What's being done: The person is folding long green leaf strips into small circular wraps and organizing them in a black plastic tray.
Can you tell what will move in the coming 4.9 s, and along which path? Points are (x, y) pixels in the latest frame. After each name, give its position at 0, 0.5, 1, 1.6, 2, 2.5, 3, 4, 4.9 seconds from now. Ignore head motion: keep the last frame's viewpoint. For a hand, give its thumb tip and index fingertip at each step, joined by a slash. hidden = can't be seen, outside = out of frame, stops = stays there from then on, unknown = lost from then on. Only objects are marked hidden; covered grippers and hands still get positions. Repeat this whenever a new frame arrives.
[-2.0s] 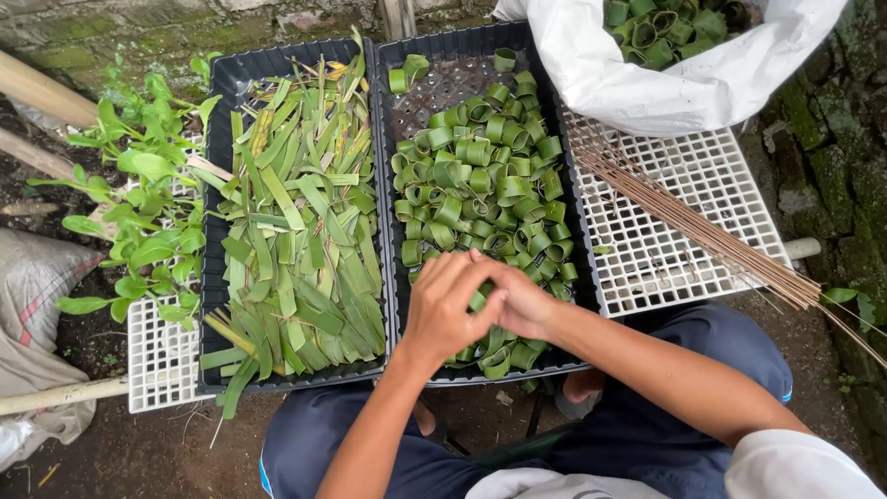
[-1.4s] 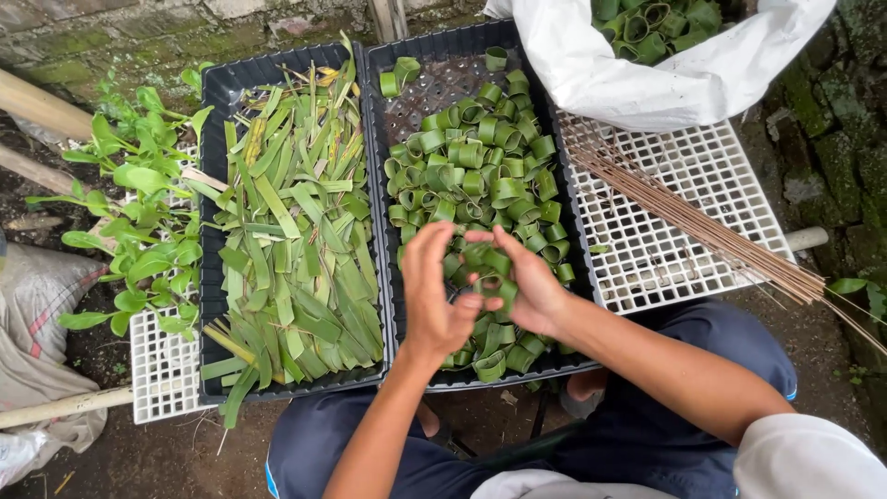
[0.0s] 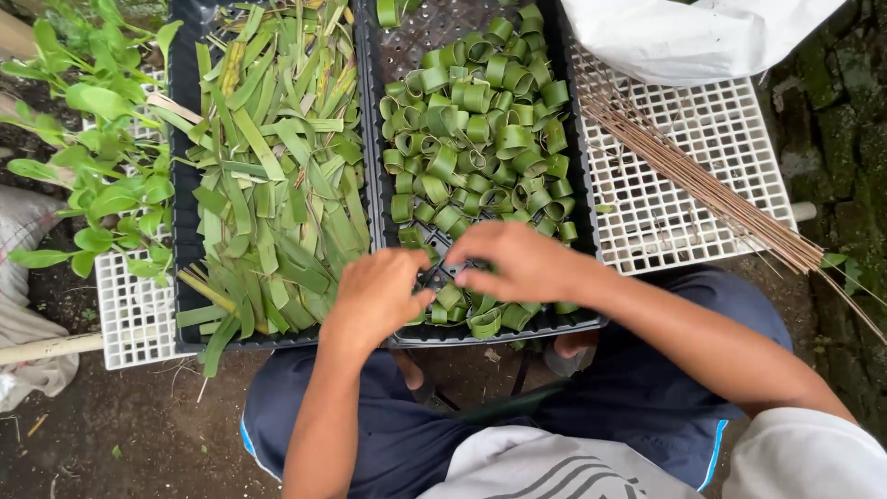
green leaf ring: hidden hidden (404, 241) (404, 241) (428, 246) (429, 230) (426, 242) (440, 228) (458, 227)
bunch of green leaf rings: hidden hidden (470, 209) (494, 215) (482, 237) (491, 232) (481, 203) (481, 215) (467, 227)
left hand: (423, 290)/(425, 272) (410, 306)/(419, 281) (388, 247)/(398, 236) (405, 251)/(406, 218) (460, 255)/(454, 229) (413, 229)/(419, 231) (420, 249)/(416, 246) (433, 233)/(437, 238) (439, 231)/(455, 237)
right hand: (458, 273)/(449, 262) (456, 310)/(441, 289) (459, 223)/(454, 202) (491, 241)/(465, 203) (486, 263)/(446, 199) (474, 252)/(455, 205) (487, 229)/(460, 182) (488, 207)/(471, 209) (470, 243)/(449, 211)

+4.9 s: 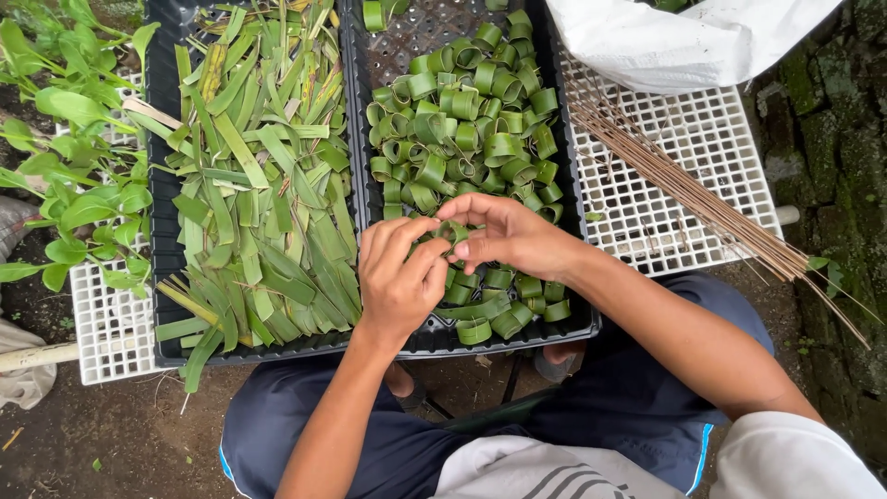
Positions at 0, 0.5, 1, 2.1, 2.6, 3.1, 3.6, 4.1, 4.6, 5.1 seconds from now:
bunch of green leaf rings: (456, 236) (633, 15) hidden hidden hidden hidden hidden hidden hidden hidden
bunch of green leaf rings: hidden hidden hidden (447, 237) (467, 203) (472, 204) (490, 204) (468, 216) (460, 220) (500, 246)
green leaf ring: hidden hidden hidden hidden hidden hidden hidden (409, 232) (407, 244) (424, 248)
left hand: (427, 240)/(444, 246) (396, 224)/(395, 200) (414, 255)/(437, 231) (434, 221)/(441, 208) (414, 215)/(418, 198) (412, 227)/(420, 218) (420, 264)/(415, 253) (395, 233)/(407, 218) (408, 234)/(432, 228) (430, 241)/(438, 230)
right hand: (459, 252)/(437, 219) (562, 87)/(566, 57) unknown

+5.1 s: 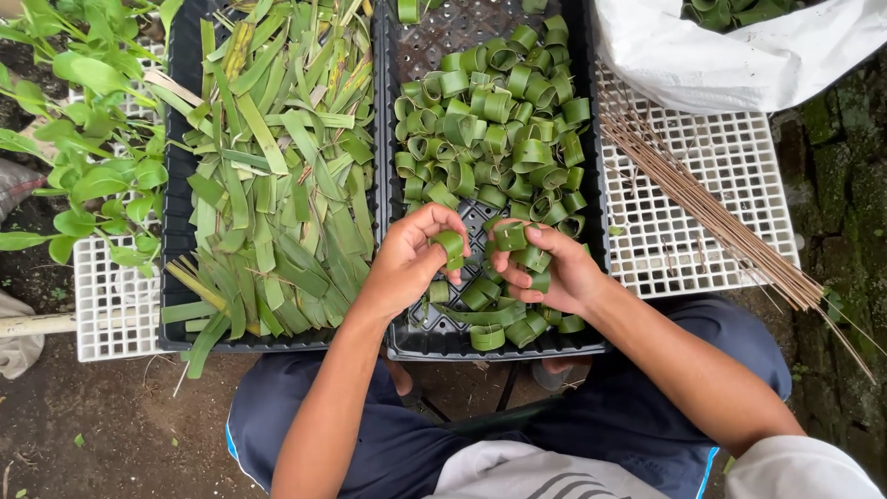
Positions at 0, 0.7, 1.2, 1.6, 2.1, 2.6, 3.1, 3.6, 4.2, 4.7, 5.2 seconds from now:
bunch of green leaf rings: (524, 252) (509, 256) (496, 259) (510, 247) (539, 230) (493, 244) (496, 259) (508, 259) (773, 5) hidden hidden
green leaf ring: (449, 248) (464, 267) (434, 246) (438, 246) (442, 245) (480, 268) (501, 277) hidden hidden hidden hidden
left hand: (455, 242)/(465, 231) (484, 255)/(495, 248) (452, 229)/(459, 227) (455, 231)/(463, 229) (459, 232)/(465, 230) (484, 262)/(498, 246) (490, 266)/(497, 270) (476, 252)/(503, 245) (477, 243)/(491, 225) (457, 231)/(468, 218) (456, 235)/(460, 197)
right hand: (528, 232)/(488, 234) (515, 228)/(474, 237) (487, 264)/(476, 233) (501, 248)/(490, 231) (543, 201)/(519, 200) (505, 219)/(480, 213) (502, 227)/(477, 232) (508, 217)/(479, 225) outside outside (507, 226)/(492, 202)

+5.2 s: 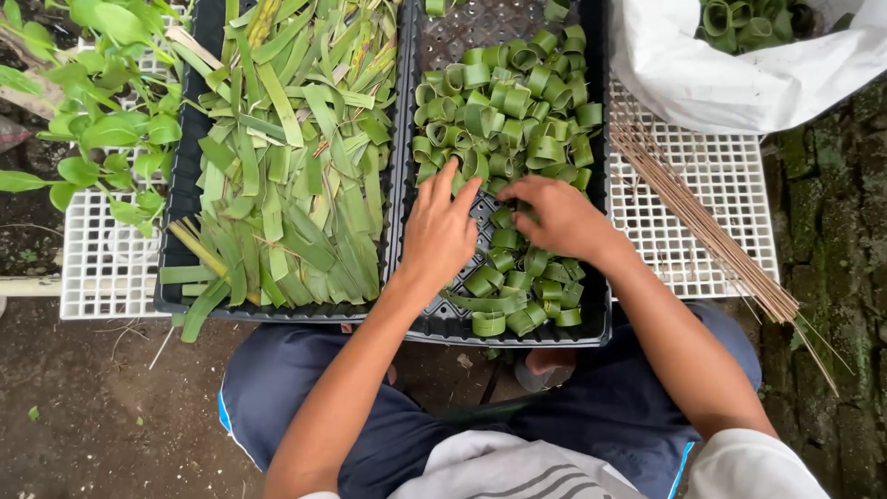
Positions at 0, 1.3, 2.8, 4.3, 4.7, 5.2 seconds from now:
bunch of green leaf rings: hidden hidden (519, 196) (506, 209) (549, 191) (512, 211)
left hand: (466, 219)/(474, 182) (441, 192)/(453, 154) (474, 204)/(470, 170) (501, 226)/(499, 202) (457, 290)/(471, 281) (489, 226)/(497, 216)
right hand: (516, 215)/(503, 192) (573, 231)/(553, 167) (499, 215)/(505, 188) (500, 220)/(483, 188) (544, 169)/(532, 154) (494, 222)/(480, 204)

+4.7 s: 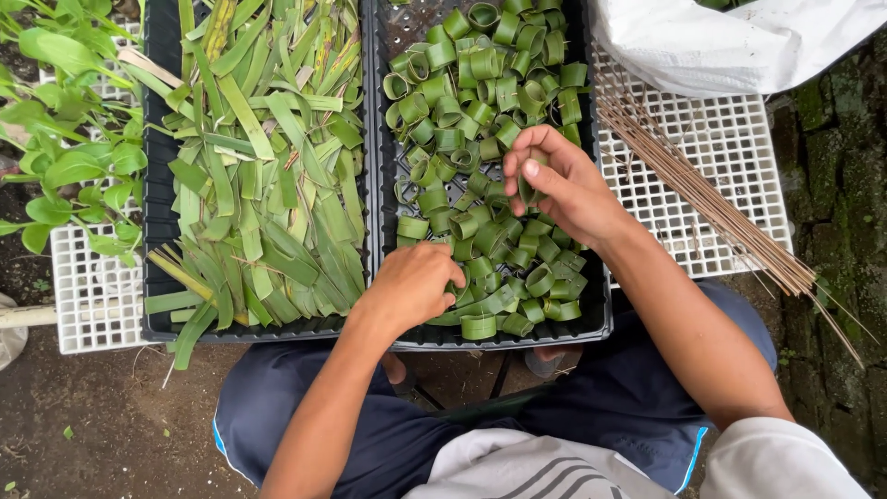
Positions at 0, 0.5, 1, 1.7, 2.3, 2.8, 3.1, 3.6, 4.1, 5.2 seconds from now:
bunch of green leaf rings: (531, 184) (492, 211) (513, 177) (497, 230) (530, 183) (502, 197) (507, 191) (514, 184) (499, 212) (526, 163)
left hand: (447, 295)/(461, 283) (469, 230)/(476, 219) (481, 288)/(491, 269) (471, 223)/(480, 221) (460, 238)/(469, 237) (451, 227)/(461, 222) (440, 300)/(428, 283) (435, 290)/(432, 266) (456, 217)/(468, 214) (454, 239)/(461, 225)
right hand: (523, 162)/(510, 146) (474, 225)/(458, 206) (493, 188)/(498, 141) (463, 241)/(452, 223) (506, 187)/(496, 178) (476, 216)/(465, 201) (481, 196)/(470, 184) (494, 188)/(480, 180) (482, 224)/(461, 194) (526, 167)/(505, 169)

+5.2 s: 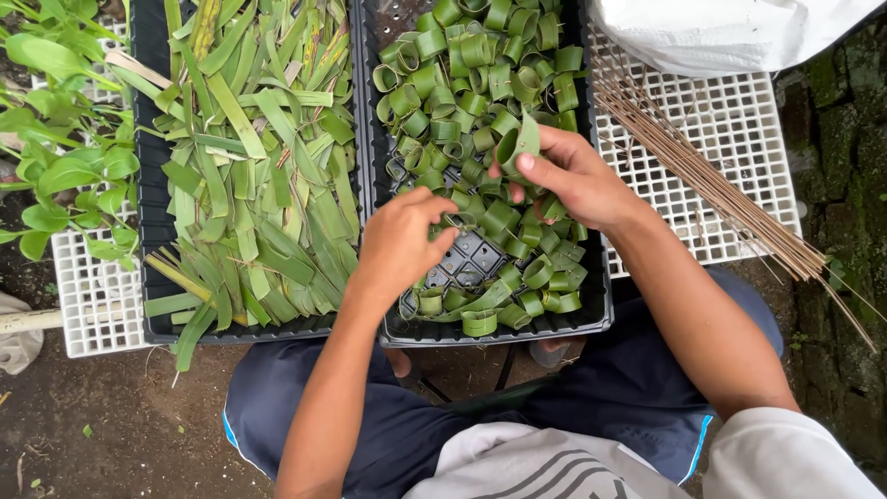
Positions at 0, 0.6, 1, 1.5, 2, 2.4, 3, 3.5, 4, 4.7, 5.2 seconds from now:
bunch of green leaf rings: (518, 152) (488, 212) (504, 179) (511, 174) (480, 202) (483, 194) (525, 152) (521, 158) (489, 211) (474, 222) outside
green leaf ring: hidden hidden hidden hidden hidden hidden (429, 235) (442, 245) (426, 233) (447, 212) hidden
left hand: (448, 232)/(456, 218) (459, 224)/(467, 203) (420, 248)/(423, 235) (436, 252)/(436, 248) (469, 232)/(457, 233) (469, 230)/(462, 214) (395, 297)/(417, 271) (430, 265)/(447, 229) (425, 217)/(446, 206) (432, 203)/(450, 174) (451, 212)/(452, 170)
right hand: (518, 156)/(497, 160) (482, 205)/(455, 197) (502, 164)/(474, 175) (508, 153)/(481, 168) (479, 193)/(457, 198) (473, 204)/(458, 185) (518, 165)/(507, 144) (514, 174)/(500, 153) (477, 231)/(460, 208) (469, 249)/(458, 234) outside

